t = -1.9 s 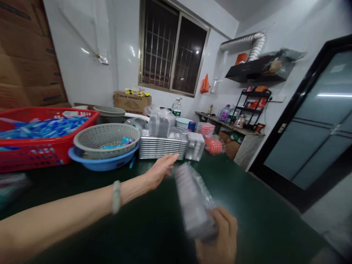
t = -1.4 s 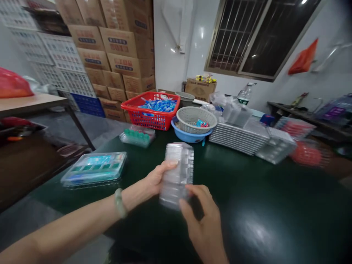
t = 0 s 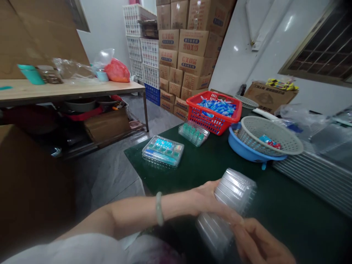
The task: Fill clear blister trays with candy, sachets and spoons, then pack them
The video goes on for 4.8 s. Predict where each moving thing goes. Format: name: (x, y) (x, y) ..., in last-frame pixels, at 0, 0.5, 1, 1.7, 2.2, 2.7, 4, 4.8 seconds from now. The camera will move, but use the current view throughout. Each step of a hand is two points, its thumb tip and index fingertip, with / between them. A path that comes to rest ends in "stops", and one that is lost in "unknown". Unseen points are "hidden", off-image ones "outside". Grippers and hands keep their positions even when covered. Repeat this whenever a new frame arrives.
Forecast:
stack of clear blister trays: (227, 211) (216, 194) (205, 177) (207, 183) (210, 190) (215, 200) (205, 185) (199, 180)
clear blister tray: hidden (266, 226) (262, 219) (267, 202) (243, 177) (249, 172) stops
clear blister tray: hidden hidden hidden hidden hidden hidden (283, 198) (294, 207)
left hand: (242, 226)/(239, 198) (230, 199)/(226, 187) (208, 176)/(204, 169) (211, 182)/(207, 173) (212, 182)/(211, 182) (228, 204)/(225, 195) (207, 183)/(200, 173) (203, 177)/(197, 170)

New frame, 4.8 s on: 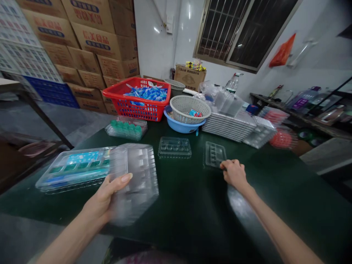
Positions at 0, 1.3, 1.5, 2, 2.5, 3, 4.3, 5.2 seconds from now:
stack of clear blister trays: (134, 182) (152, 187) (157, 192) (163, 188) (150, 182) (147, 190) (106, 188) (110, 195)
clear blister tray: (215, 155) (203, 148) stops
clear blister tray: hidden hidden hidden (196, 193) (220, 185) (209, 179) (206, 177) (206, 177)
clear blister tray: hidden hidden hidden hidden hidden hidden (173, 198) (142, 169)
left hand: (135, 177)/(131, 172) (156, 172)/(156, 173) (161, 177)/(164, 177) (163, 181)/(163, 177) (151, 179)/(149, 173) (145, 185)/(141, 178) (122, 197)/(116, 179) (122, 209)/(120, 181)
right hand: (226, 170)/(221, 169) (157, 189)/(161, 192) (157, 193)/(162, 199) (204, 187)/(210, 198) (236, 213)/(235, 211) (202, 190)/(198, 182) (177, 214)/(178, 227) (150, 216)/(150, 212)

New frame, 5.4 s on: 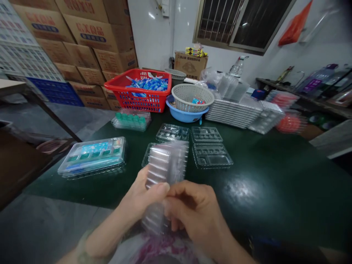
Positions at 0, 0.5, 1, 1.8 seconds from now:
stack of clear blister trays: (164, 183) (176, 174) (184, 174) (199, 173)
clear blister tray: hidden (223, 183) (250, 139) (249, 133)
left hand: (172, 186)/(171, 177) (178, 171)/(174, 159) unknown
right hand: (163, 203)/(166, 211) (226, 192)/(229, 203) (254, 141)/(250, 141) (203, 179)/(205, 187)

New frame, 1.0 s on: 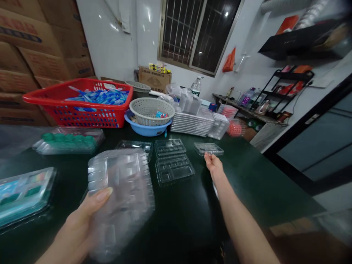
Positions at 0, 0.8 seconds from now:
stack of clear blister trays: (132, 207) (149, 202)
clear blister tray: (208, 149) (196, 148)
right hand: (212, 149)/(209, 150) (152, 210)/(156, 217)

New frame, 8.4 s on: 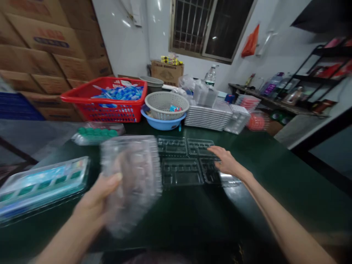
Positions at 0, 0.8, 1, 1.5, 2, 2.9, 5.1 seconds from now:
stack of clear blister trays: (132, 182) (169, 176) (167, 179) (155, 175) (173, 173) (184, 186) hidden
clear blister tray: hidden hidden (189, 187) (236, 142) (228, 144) stops
clear blister tray: hidden hidden hidden hidden hidden (199, 193) (250, 164)
left hand: (130, 175)/(133, 158) (189, 190)/(171, 152) (175, 178)/(170, 156) (151, 162)/(149, 151) (172, 159)/(172, 153) (191, 178)/(186, 157) unknown
right hand: (216, 161)/(207, 150) (180, 200)/(179, 207) (201, 196)/(207, 205) (238, 143)/(239, 147) (229, 150)/(229, 155) (215, 198)/(225, 210) (269, 143)/(267, 144)

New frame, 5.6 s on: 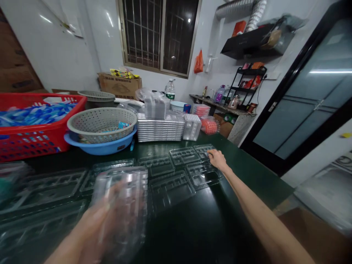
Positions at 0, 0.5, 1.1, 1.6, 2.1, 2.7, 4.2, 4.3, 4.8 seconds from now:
stack of clear blister trays: hidden (140, 230) (164, 233) (143, 227) (164, 243) (160, 261) outside outside outside
clear blister tray: hidden hidden hidden (235, 166) (230, 171) stops
right hand: (211, 156)/(208, 153) (143, 240)/(153, 237) (183, 258)/outside (240, 169)/(239, 172) (206, 205)/(208, 211) outside outside outside outside

